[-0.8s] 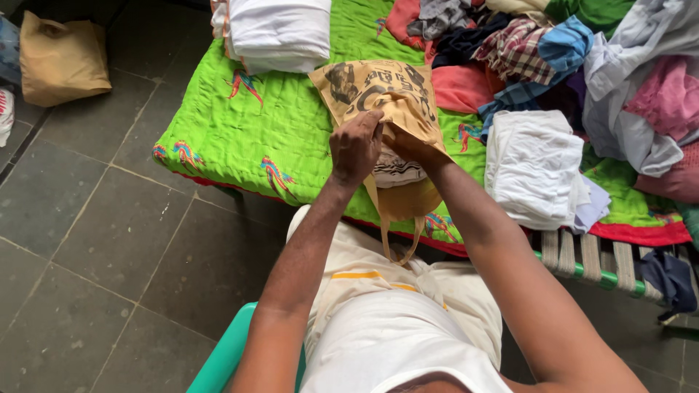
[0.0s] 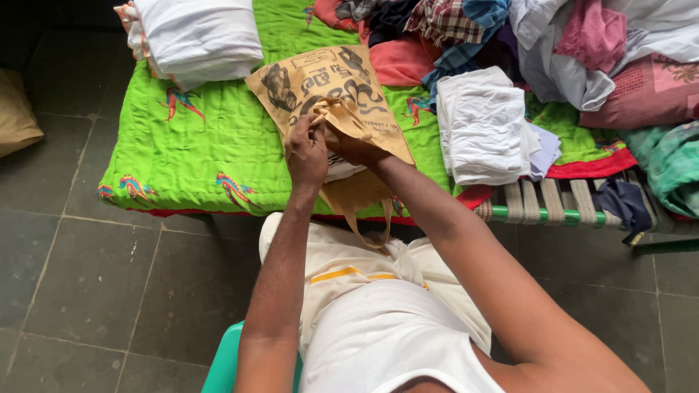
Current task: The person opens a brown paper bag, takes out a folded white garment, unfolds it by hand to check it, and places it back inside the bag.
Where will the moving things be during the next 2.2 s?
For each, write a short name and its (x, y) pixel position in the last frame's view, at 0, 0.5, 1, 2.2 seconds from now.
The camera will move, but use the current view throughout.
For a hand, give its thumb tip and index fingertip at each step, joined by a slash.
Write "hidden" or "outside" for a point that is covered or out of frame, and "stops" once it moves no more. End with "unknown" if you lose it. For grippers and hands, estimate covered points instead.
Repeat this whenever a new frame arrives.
folded white garment with dark pattern: (342, 166) (349, 152) (353, 151) (370, 155)
left hand: (320, 120)/(317, 116) (327, 115)/(326, 112) (328, 117)/(323, 114) (345, 130)/(343, 119)
right hand: (322, 148)/(309, 126) (349, 136)/(359, 112) (360, 126)/(361, 113) (367, 123)/(369, 118)

